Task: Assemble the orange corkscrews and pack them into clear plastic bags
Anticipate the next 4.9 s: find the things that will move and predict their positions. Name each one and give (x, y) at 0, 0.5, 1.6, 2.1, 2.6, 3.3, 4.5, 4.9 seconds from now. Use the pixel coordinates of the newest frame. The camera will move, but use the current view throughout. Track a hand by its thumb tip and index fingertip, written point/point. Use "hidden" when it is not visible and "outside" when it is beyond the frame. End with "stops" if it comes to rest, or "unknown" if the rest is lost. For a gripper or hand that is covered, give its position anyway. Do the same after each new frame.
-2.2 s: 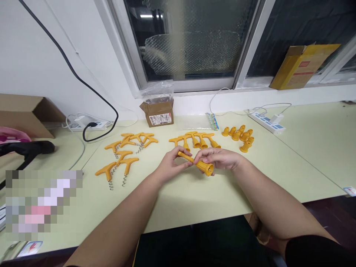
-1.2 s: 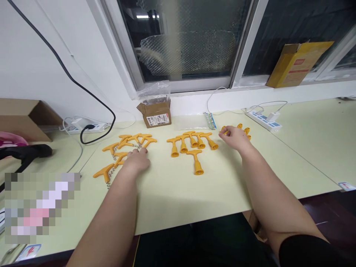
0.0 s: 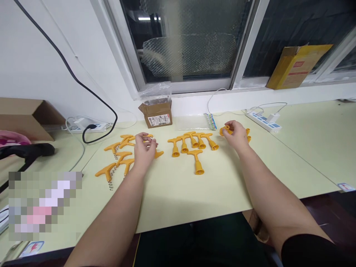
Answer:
orange corkscrew T-handle: (157, 154) (161, 152) (173, 153) (174, 152) (175, 152) (172, 152) (179, 154) (182, 160)
orange flared plastic sleeve: (229, 131) (223, 130) (206, 137) (198, 146) (194, 151) (190, 152) (190, 169) (189, 176)
left hand: (155, 140)/(148, 135) (163, 144)/(162, 149) (178, 154)/(177, 153) (179, 152)/(178, 152) (187, 153)/(179, 152) (185, 154)/(174, 152) (183, 153)/(179, 152) (183, 158)/(179, 156)
right hand: (224, 130)/(225, 126) (220, 131)/(223, 127) (207, 141)/(207, 135) (198, 151)/(198, 145) (190, 154)/(193, 150) (192, 154)/(191, 151) (191, 178)/(184, 172) (190, 184)/(184, 181)

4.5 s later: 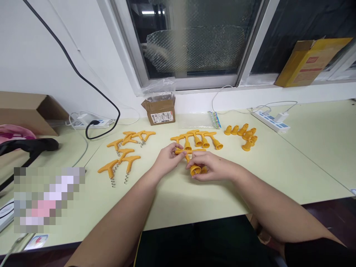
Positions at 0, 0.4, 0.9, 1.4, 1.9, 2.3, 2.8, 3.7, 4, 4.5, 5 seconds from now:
orange corkscrew T-handle: (131, 161) (131, 161) (131, 161) (139, 159) (165, 155) (173, 146) (171, 148) (175, 147) (179, 149) (180, 153) (179, 155)
orange flared plastic sleeve: (194, 168) (192, 176) (191, 174) (191, 170) stops
orange flared plastic sleeve: (247, 146) (247, 146) (247, 146) (247, 146) (247, 146) (237, 135) (202, 143) (204, 144) (201, 146) (201, 150) (196, 150)
left hand: (187, 152)/(183, 150) (186, 157)/(182, 155) (157, 154)/(154, 149) (138, 164)/(141, 157) (162, 148)/(165, 146) (174, 138)/(170, 139) (175, 140)/(170, 141) (179, 141)/(172, 141) (187, 145)/(182, 145) (194, 154)/(180, 151) (192, 154)/(178, 155)
right hand: (194, 177)/(188, 171) (193, 184)/(187, 180) (190, 178)/(187, 177) (196, 164)/(194, 160) (239, 140)/(243, 137) (232, 145)/(232, 140) (202, 153)/(206, 143) (204, 148)/(202, 143) (199, 151)/(198, 145) (195, 154)/(198, 151) (197, 143)/(195, 150)

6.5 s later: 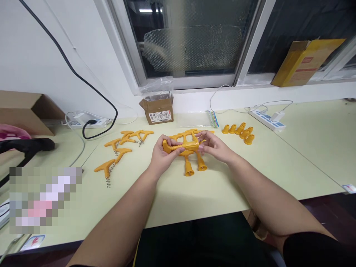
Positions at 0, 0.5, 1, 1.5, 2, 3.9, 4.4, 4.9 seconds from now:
orange corkscrew T-handle: (170, 148) (169, 149) (170, 146) (169, 153) (175, 159) stops
orange corkscrew T-handle: (106, 167) (106, 167) (106, 167) (106, 167) (106, 167) (131, 149) (169, 144) (175, 148)
orange flared plastic sleeve: (191, 146) (191, 147) (192, 146) (169, 172) (176, 177) stops
orange flared plastic sleeve: (249, 139) (249, 139) (249, 139) (249, 139) (249, 139) (224, 131) (201, 140) (195, 147)
left hand: (184, 148)/(170, 146) (185, 153)/(170, 147) (184, 150)/(171, 142) (174, 155)/(168, 146) (178, 162)/(173, 156) (135, 147)/(127, 152) (172, 141)/(168, 141) (185, 147)/(176, 146)
right hand: (198, 145)/(196, 139) (195, 153)/(192, 142) (195, 150)/(194, 143) (197, 146)/(197, 145) (200, 147)/(199, 148) (220, 136)/(218, 131) (205, 144)/(203, 138) (195, 150)/(195, 144)

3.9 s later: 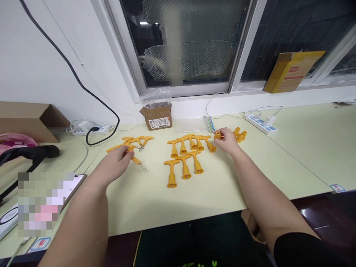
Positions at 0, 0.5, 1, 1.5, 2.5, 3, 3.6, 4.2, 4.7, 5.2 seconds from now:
orange corkscrew T-handle: (132, 154) (168, 149) (173, 153) (173, 156) (175, 158) (175, 158) (210, 156) (205, 156) stops
orange corkscrew T-handle: (126, 157) (126, 157) (126, 157) (126, 157) (126, 157) (126, 157) (126, 157) (134, 156) (139, 155) (163, 151)
orange flared plastic sleeve: (219, 136) (197, 145) (190, 151) (189, 154) (193, 158) (193, 159) (217, 164) (209, 170) stops
left hand: (136, 152)/(129, 157) (171, 146)/(167, 147) (183, 151)/(174, 151) (186, 158)/(174, 155) (188, 160)/(175, 157) (188, 163)/(174, 158) (178, 155)/(174, 151) (146, 157)/(143, 151) (139, 167)/(141, 159) (159, 158)/(156, 149)
right hand: (216, 140)/(214, 135) (202, 148)/(200, 143) (192, 155)/(192, 149) (188, 153)/(194, 155) (190, 152)/(193, 154) (189, 154)/(192, 159) (212, 163)/(211, 158) (206, 168)/(204, 162) (238, 133)/(242, 129) (235, 140)/(238, 135)

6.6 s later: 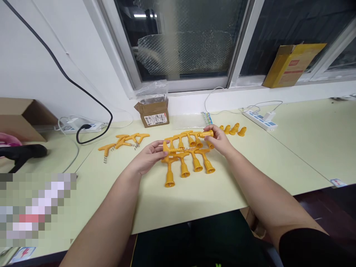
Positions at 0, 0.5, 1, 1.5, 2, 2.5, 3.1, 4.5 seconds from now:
orange corkscrew T-handle: (169, 149) (168, 146) (171, 151) (171, 152) (168, 149) (167, 152) (169, 154) (215, 155)
orange flared plastic sleeve: (206, 134) (199, 141) (190, 149) (189, 154) (186, 149) (187, 150) (188, 152) (221, 169)
left hand: (169, 153)/(169, 144) (169, 146)/(165, 142) (176, 148)/(176, 149) (182, 154)/(179, 151) (180, 150)/(174, 149) (183, 156)/(172, 152) (184, 159)/(174, 155) (147, 147)/(144, 140)
right hand: (205, 137)/(204, 131) (198, 146)/(200, 140) (189, 153)/(189, 147) (188, 146)/(190, 151) (189, 155)/(191, 146) (186, 152)/(188, 149) (187, 154)/(187, 153) (218, 162)/(213, 162)

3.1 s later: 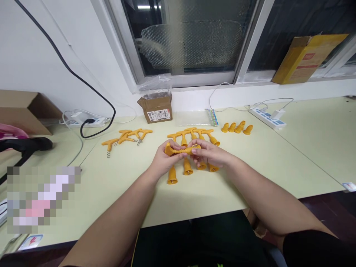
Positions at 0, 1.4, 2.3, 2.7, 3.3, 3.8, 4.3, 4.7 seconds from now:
orange corkscrew T-handle: (172, 151) (219, 153) (220, 152) (220, 152) (220, 152) hidden hidden hidden
orange corkscrew T-handle: (145, 132) (145, 132) (144, 135) (131, 130) (154, 142) (165, 143) (171, 147) (173, 150)
orange flared plastic sleeve: (194, 149) (226, 168) (224, 170) stops
orange flared plastic sleeve: (232, 128) (232, 128) (232, 128) (233, 127) (237, 121) (201, 142) (196, 147) (195, 149)
left hand: (187, 156)/(176, 152) (150, 143)/(146, 136) (143, 139)/(142, 138) (138, 131)/(136, 131) (164, 138)/(158, 138) (178, 143)/(171, 142) (182, 146)/(176, 145) (189, 153)/(176, 149)
right hand: (190, 151)/(190, 150) (221, 160)/(216, 159) (231, 129)/(234, 123) (231, 127)/(231, 120) (232, 123)/(234, 117) (197, 146)/(198, 140) (194, 151)/(190, 146) (190, 155)/(189, 150)

